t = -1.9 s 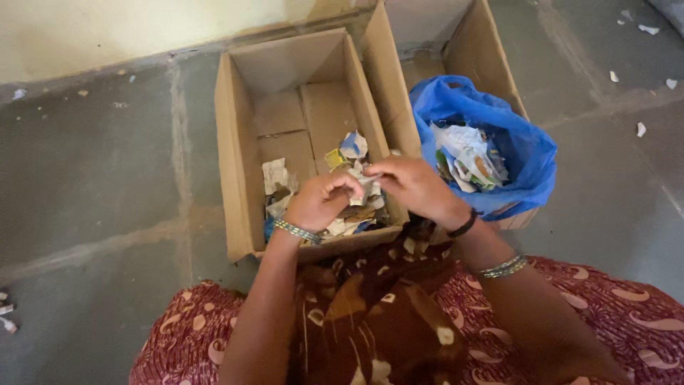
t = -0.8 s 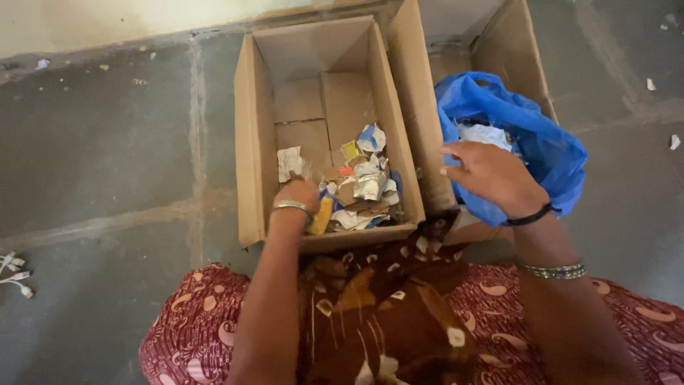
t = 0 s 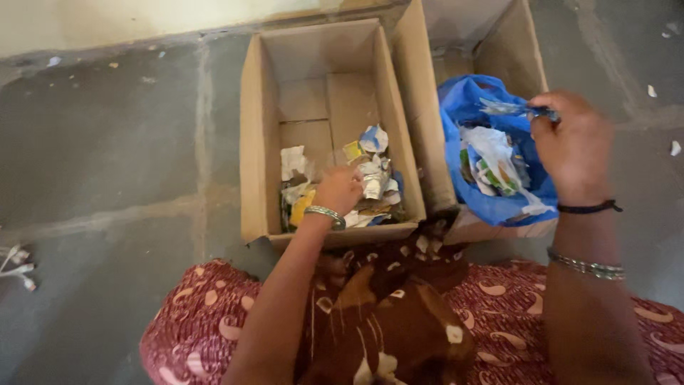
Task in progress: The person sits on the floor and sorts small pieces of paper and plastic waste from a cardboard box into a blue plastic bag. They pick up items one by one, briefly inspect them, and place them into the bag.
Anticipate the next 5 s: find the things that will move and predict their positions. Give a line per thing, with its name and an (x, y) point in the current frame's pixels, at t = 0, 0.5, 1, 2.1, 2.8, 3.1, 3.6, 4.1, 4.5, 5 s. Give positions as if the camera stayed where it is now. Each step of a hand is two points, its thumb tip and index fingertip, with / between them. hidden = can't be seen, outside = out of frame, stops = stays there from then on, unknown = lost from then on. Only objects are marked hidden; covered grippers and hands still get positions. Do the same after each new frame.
blue cartoon wrapper: (515, 109) (451, 129) stops
green and white wrapper: hidden hidden (351, 164) (472, 159) stops
corrugated cardboard scrap: hidden hidden (359, 195) (361, 195) (433, 146) (474, 176) stops
yellow packet: (302, 206) (302, 206) (302, 206) (302, 206) (302, 206) (302, 206) (297, 208) (330, 198) (348, 198) (342, 193)
dark blue cookie wrapper: hidden hidden hidden hidden hidden (324, 207) (334, 188) (354, 176) (382, 167) (482, 128)
left hand: (359, 183)/(360, 181) (361, 189)/(357, 186) (344, 180)/(349, 176) (349, 198)/(348, 199) (319, 174)/(316, 170) (306, 199)/(308, 192) (311, 196)/(318, 185) (340, 189)/(337, 174) (348, 193)/(342, 187) (332, 188)/(331, 174)
right hand: (535, 121)/(532, 110) (497, 149)/(495, 132) (414, 167)/(410, 141) (452, 149)/(453, 131) (457, 150)/(448, 133) (511, 159)/(518, 126) (440, 164)/(435, 142) (373, 175)/(371, 149) (408, 153)/(400, 147) (524, 119)/(525, 102)

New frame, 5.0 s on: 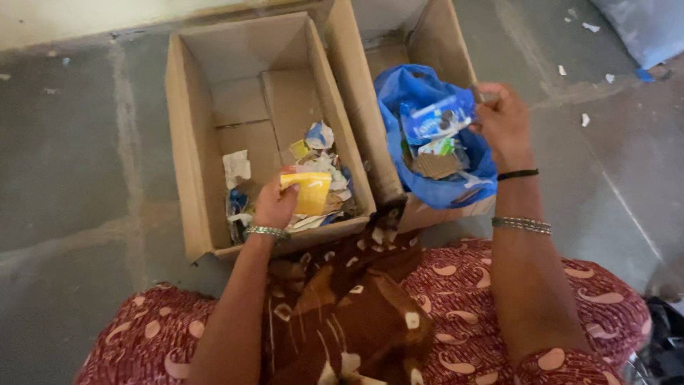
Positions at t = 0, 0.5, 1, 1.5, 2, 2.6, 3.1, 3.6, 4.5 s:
yellow packet: (307, 192) (316, 191) (324, 191) (316, 188) (302, 180) (309, 182) (386, 133) (434, 139) (434, 139)
dark blue cookie wrapper: (439, 118) (451, 125) stops
clear plastic film: hidden (319, 165) (325, 164) (337, 163) (426, 113) (437, 139) hidden hidden hidden
left hand: (296, 186)/(294, 172) (304, 187)/(306, 178) (311, 188)/(313, 178) (308, 184)/(309, 176) (294, 178)/(294, 173) (304, 177)/(302, 178) (304, 182)/(303, 176) (303, 178)/(304, 172) (263, 166)/(258, 162)
right hand: (477, 108)/(477, 91) (339, 176)/(332, 158) (336, 176)/(335, 171) (350, 157)/(350, 150) (456, 107)/(461, 95) (337, 173)/(332, 155) (411, 127)/(409, 111) (426, 121)/(424, 110) (407, 131)/(402, 122)

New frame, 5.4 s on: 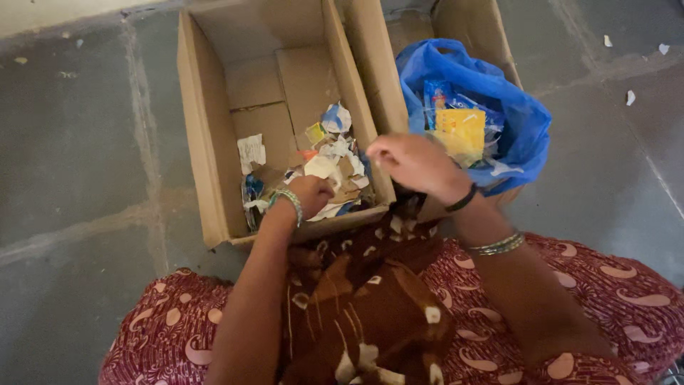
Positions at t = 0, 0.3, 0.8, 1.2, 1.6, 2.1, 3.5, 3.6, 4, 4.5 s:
clear plastic strip: hidden (350, 173) (431, 159) (490, 148) stops
white printed label: hidden hidden hidden (336, 174) (309, 151) (329, 174) (434, 147) stops
square cardboard piece: hidden hidden hidden hidden (316, 177) (328, 193) (340, 171) (341, 171) (436, 112) (456, 153)
left hand: (327, 197)/(331, 197) (333, 182)/(345, 173) (324, 192)/(317, 169) (328, 191)/(325, 169) (300, 172)/(305, 157) (316, 185)/(320, 159) (326, 171)/(327, 162) (326, 170)/(326, 159) (307, 173)/(305, 169) (312, 155)/(312, 161)
right hand: (379, 160)/(371, 152) (367, 164)/(361, 159) (456, 137)/(453, 117) (408, 151)/(404, 130) (393, 160)/(386, 143) (344, 171)/(346, 155) (362, 163)/(352, 131) (360, 159)/(350, 136) (460, 102)/(461, 72) (464, 106)/(465, 83)

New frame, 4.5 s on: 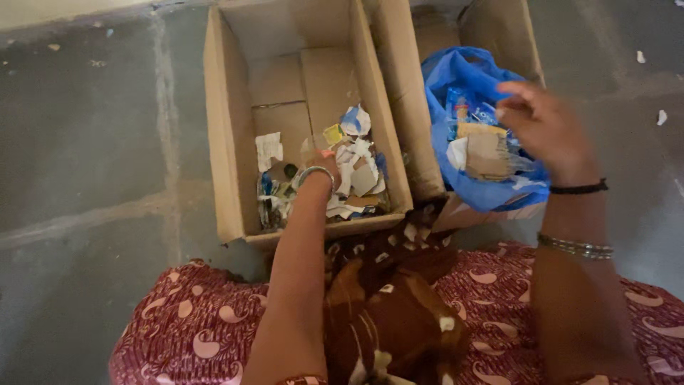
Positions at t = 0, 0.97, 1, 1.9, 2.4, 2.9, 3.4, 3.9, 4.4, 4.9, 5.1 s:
white EXODA label: (344, 171) (400, 148) (412, 141) (476, 147) (476, 147) (476, 147) (476, 147) (476, 147) hidden hidden hidden
white paper square: hidden hidden hidden hidden hidden hidden (330, 176) (436, 120) (474, 151) stops
left hand: (332, 153)/(331, 159) (341, 170)/(346, 157) (340, 169)/(344, 156) (351, 155)/(348, 141) (363, 184)/(359, 163) (362, 183)/(363, 162) (327, 177)/(325, 163) (338, 177)/(339, 171) (383, 193)/(371, 198) (341, 177)/(348, 172) (347, 172)/(353, 165)
right hand: (499, 113)/(502, 90) (419, 138)/(413, 125) (431, 132)/(425, 119) (372, 167)/(368, 146) (505, 120)/(516, 90) (463, 124)/(468, 104) (381, 172)/(375, 157) (456, 113)/(451, 94) (481, 113)/(482, 95) (388, 168)/(382, 141) (377, 169)/(368, 156)

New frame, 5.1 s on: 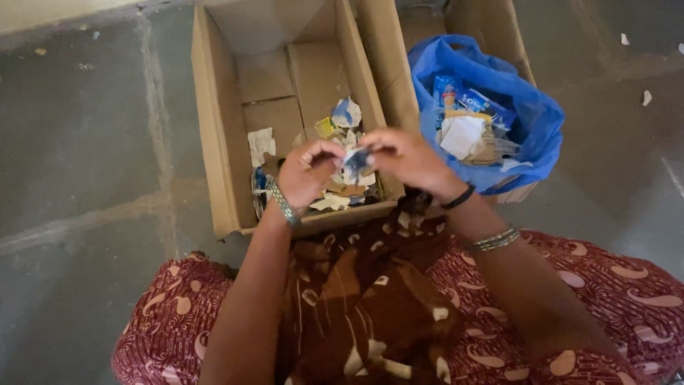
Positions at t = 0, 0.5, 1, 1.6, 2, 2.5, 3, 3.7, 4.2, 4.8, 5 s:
black and clear wrapper: (356, 163) (450, 123) (450, 123) (450, 123) (450, 123) (450, 123) (450, 123) (450, 123) (450, 123) (450, 123) hidden
small brown cardboard scrap: hidden hidden hidden (335, 166) (412, 128) (459, 111) stops
white paper slip: hidden hidden hidden (319, 143) (335, 144) (353, 161) (368, 157) hidden hidden (469, 133) (469, 133)
small white paper scrap: hidden hidden hidden hidden hidden hidden hidden hidden hidden (344, 174) (379, 137)
brown cardboard piece: hidden hidden hidden hidden hidden hidden hidden hidden (320, 163) (314, 147) (304, 149)
left hand: (336, 164)/(341, 157) (315, 176)/(313, 165) (325, 197)/(330, 191) (321, 161)/(324, 155) (330, 164)/(328, 139) (344, 170)/(350, 156) (346, 172)/(352, 146) (358, 190)/(350, 181) (314, 161)/(317, 146) (311, 152)/(303, 147) (302, 157)/(294, 141)
right hand: (366, 160)/(356, 148) (480, 110)/(484, 88) (429, 125)/(428, 110) (362, 159)/(355, 144) (415, 123)/(412, 100) (472, 96)/(470, 78) (381, 148)/(370, 133) (444, 120)/(444, 100) (424, 121)/(420, 105) (352, 172)/(348, 164) (393, 133)/(390, 124)

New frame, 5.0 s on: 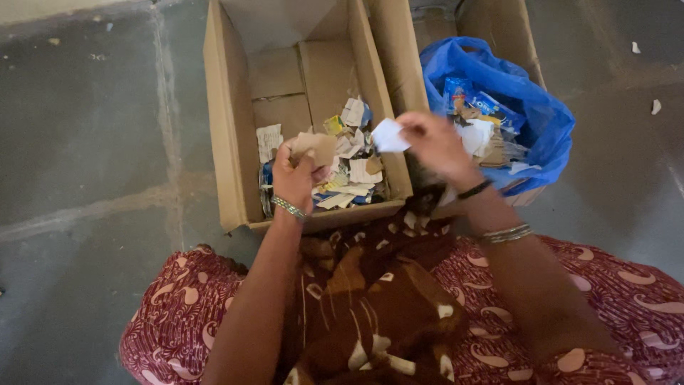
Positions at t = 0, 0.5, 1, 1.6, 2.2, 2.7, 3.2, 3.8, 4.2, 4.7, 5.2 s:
small white paper scrap: (389, 136) (462, 142) (462, 142) (462, 142) (462, 142) (462, 142) (462, 142) (462, 142) (462, 142) hidden hidden
brown cardboard piece: (313, 148) (341, 156) (459, 77) (467, 99) (475, 121) (475, 121) (475, 121) (475, 121) (475, 121) hidden hidden
pale cardboard rectangle: hidden hidden (331, 167) (339, 161) (473, 98) (472, 140) (472, 140) (472, 140) (472, 140) hidden hidden
white lined paper note: (364, 171) (364, 171) (364, 171) (364, 171) (364, 171) (355, 166) (345, 160) (361, 156) (481, 87) (484, 136) hidden
small beige cardboard scrap: hidden hidden hidden hidden hidden hidden (333, 141) (315, 151) (337, 154) (348, 166) (412, 121)
left hand: (311, 155)/(304, 139) (337, 163)/(330, 150) (326, 168)/(328, 156) (333, 166)/(332, 156) (332, 163)/(332, 158) (372, 171)/(367, 167) (340, 156)/(335, 143) (328, 158)/(326, 149) (327, 162)/(328, 158) (337, 166)/(339, 160) (320, 155)/(325, 149)
right hand: (401, 133)/(398, 125) (384, 152)/(380, 128) (473, 93)/(468, 73) (443, 113)/(441, 97) (487, 96)/(480, 79) (491, 93)/(486, 77) (422, 125)/(416, 113) (379, 148)/(375, 130) (504, 82)/(511, 63) (412, 124)/(408, 111) (417, 118)/(410, 105)

